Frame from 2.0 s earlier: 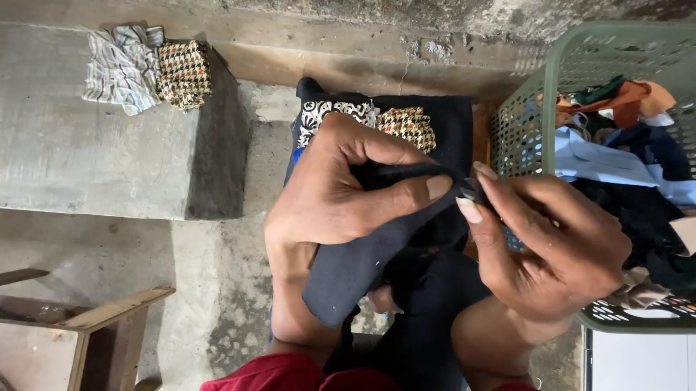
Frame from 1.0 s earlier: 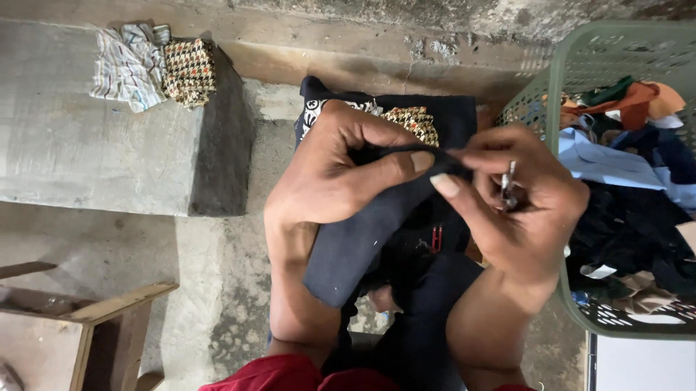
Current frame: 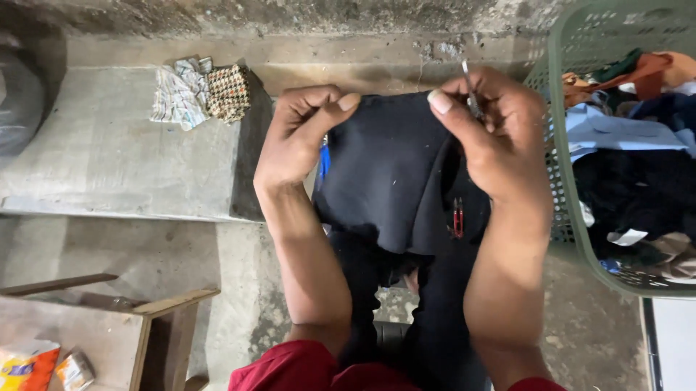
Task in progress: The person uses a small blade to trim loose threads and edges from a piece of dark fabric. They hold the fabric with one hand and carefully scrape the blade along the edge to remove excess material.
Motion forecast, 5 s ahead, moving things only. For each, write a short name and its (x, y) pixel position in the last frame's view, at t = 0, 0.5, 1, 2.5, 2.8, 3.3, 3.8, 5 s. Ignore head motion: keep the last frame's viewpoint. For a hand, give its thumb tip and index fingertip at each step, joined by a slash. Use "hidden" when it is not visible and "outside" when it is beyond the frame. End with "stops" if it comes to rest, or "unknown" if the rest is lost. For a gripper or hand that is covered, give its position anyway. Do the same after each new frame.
dark navy fabric piece: (386, 168) (370, 177) (363, 188) (359, 192) (377, 198) (366, 188) stops
small metal thread snips: (472, 96) (461, 128) (451, 164) (475, 154) (491, 150) (490, 149) (456, 174) (492, 142)
left hand: (355, 98)/(308, 125) (393, 128)/(336, 130) (409, 150)/(380, 136) (403, 165)/(374, 149) (375, 162)/(384, 154) (395, 152)/(354, 141) (408, 152)/(354, 131) (406, 161)/(372, 137)
right hand: (435, 97)/(445, 113) (428, 122)/(435, 135) (408, 137)/(415, 122) (430, 135)/(443, 122) (447, 136)/(451, 131) (448, 133)/(454, 130) (414, 143)/(424, 130) (464, 114)/(472, 137)

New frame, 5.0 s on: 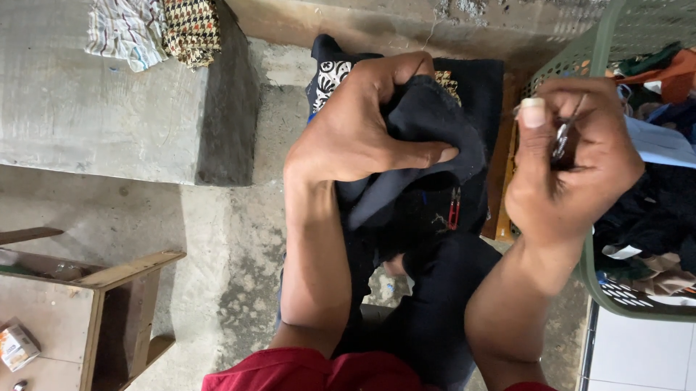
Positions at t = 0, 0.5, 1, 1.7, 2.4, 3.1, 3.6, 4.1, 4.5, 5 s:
dark navy fabric piece: (402, 179) (399, 181) (415, 143) (425, 139) (419, 138) (420, 189) (412, 178) (408, 181) (409, 190) (409, 189)
small metal thread snips: (564, 133) (503, 163) (524, 142) (551, 132) (550, 144) (565, 152) (542, 147) (512, 172) (507, 169) (516, 148)
left hand: (454, 149)/(418, 118) (458, 152)/(440, 116) (459, 155)/(438, 123) (469, 156)/(459, 115) (454, 153)/(442, 111) (439, 139)/(415, 160) (457, 143)/(418, 126) (460, 151)/(409, 123) (458, 164)/(421, 137) (460, 161)/(420, 132)
right hand: (536, 96)/(535, 123) (454, 118)/(469, 105) (488, 109)/(497, 137) (518, 101)/(511, 112) (491, 134)/(505, 111) (517, 129)/(521, 117) (499, 120)/(505, 116) (464, 130)/(478, 117) (462, 137)/(470, 139) (484, 117)/(499, 137)

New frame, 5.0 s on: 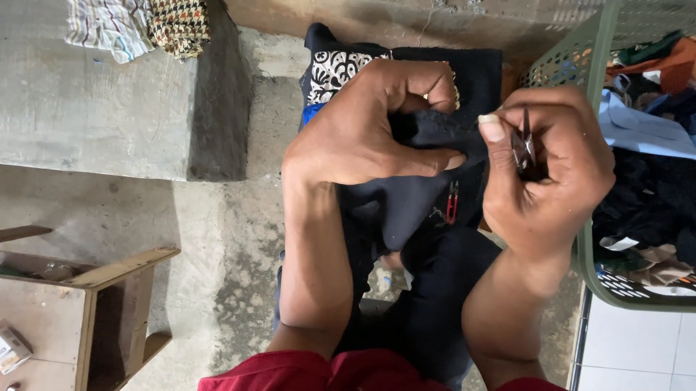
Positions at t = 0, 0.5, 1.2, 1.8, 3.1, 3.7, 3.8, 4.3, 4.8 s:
small metal thread snips: (524, 143) (591, 158) (536, 145) (562, 134) (524, 167) (608, 147) (610, 143) (525, 169) (508, 161)
left hand: (465, 157)/(424, 127) (456, 149)/(398, 113) (440, 169)/(426, 137) (457, 140)/(419, 131) (464, 149)/(415, 129) (457, 155)/(410, 127) (457, 152)/(411, 126) (462, 154)/(429, 133) (458, 162)/(437, 128)
right hand: (491, 111)/(506, 131) (557, 120)/(542, 129) (494, 128)/(490, 144) (516, 119)/(517, 126) (492, 123)/(498, 132) (579, 97)/(574, 116) (584, 103)/(567, 124) (463, 138)/(488, 112) (467, 127)/(477, 141)

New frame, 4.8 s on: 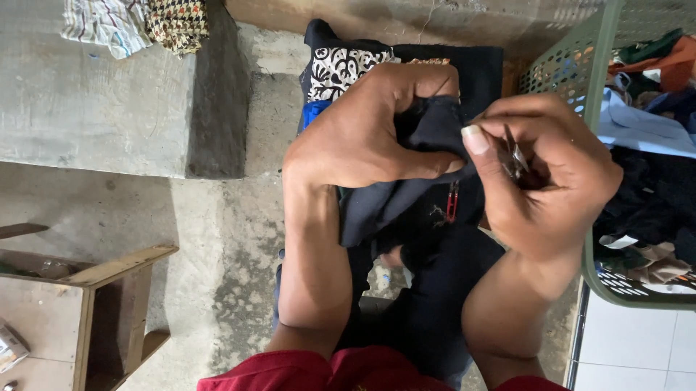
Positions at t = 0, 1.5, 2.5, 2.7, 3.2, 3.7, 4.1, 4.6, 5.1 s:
dark navy fabric piece: (402, 187) (399, 190) (404, 189) (406, 187) (433, 185) (424, 184) (424, 184) (425, 184) (411, 187)
small metal thread snips: (513, 159) (574, 145) (537, 166) (562, 155) (592, 156) (566, 158) (553, 162) (557, 146) (555, 146)
left hand: (463, 160)/(443, 125) (455, 169)/(436, 134) (456, 165)/(427, 130) (471, 165)/(435, 135) (462, 139)/(454, 156) (463, 127)/(468, 139) (465, 135)/(470, 143) (468, 139)/(465, 148) (480, 157)/(463, 157)
right hand: (472, 124)/(482, 139) (528, 115)/(521, 117) (470, 143)/(513, 112) (502, 125)/(530, 119) (543, 123)/(557, 105) (494, 133)/(524, 128) (493, 134)/(511, 131) (510, 128)/(521, 138) (501, 129)/(507, 135)

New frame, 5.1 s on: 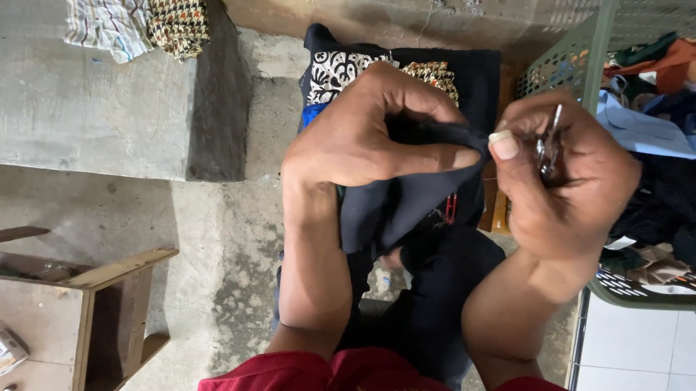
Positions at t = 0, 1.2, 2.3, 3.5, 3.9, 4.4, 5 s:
dark navy fabric piece: (408, 187) (405, 189) (406, 193) (406, 201) (405, 198) (410, 198) (409, 204)
small metal thread snips: (548, 146) (510, 184) (506, 183) (505, 196) (532, 189) (507, 188) (593, 122)
left hand: (475, 156)/(459, 156) (449, 135)/(373, 150) (456, 145)/(380, 153) (454, 158)/(425, 190) (452, 151)/(383, 173) (452, 150)/(475, 173) (447, 182)/(462, 184)
right hand: (496, 129)/(502, 135) (474, 174)/(493, 146) (471, 166)/(482, 152) (462, 177)/(476, 163) (496, 188)/(512, 154) (449, 163)/(466, 146) (565, 79)/(556, 126)

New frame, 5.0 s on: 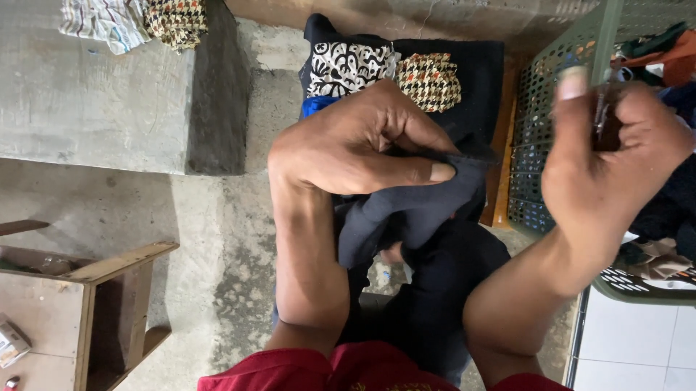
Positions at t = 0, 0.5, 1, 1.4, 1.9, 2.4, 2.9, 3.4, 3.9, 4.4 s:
dark navy fabric piece: (411, 199) (442, 195) (438, 184) (426, 198) (409, 192) (409, 197) (419, 195) stops
small metal thread snips: (601, 114) (575, 149) (558, 158) (542, 169) (525, 188) (523, 169) (543, 217) (519, 197) (518, 198) (511, 197)
left hand: (451, 176)/(466, 178) (445, 172)/(435, 173) (444, 133)/(424, 156) (466, 176)/(455, 174) (459, 161)/(441, 175) (456, 171)/(458, 171) (451, 156)/(386, 170) (454, 155)/(397, 178) (451, 154)/(386, 168) (453, 158)/(393, 175)
right hand: (574, 69)/(563, 118) (523, 131)/(536, 139) (513, 150)/(522, 125) (495, 144)/(502, 159) (470, 176)/(485, 148) (483, 150)/(486, 155) (504, 219)/(522, 163) (475, 197)/(491, 160) (477, 199)/(492, 165) (482, 202)/(487, 167)

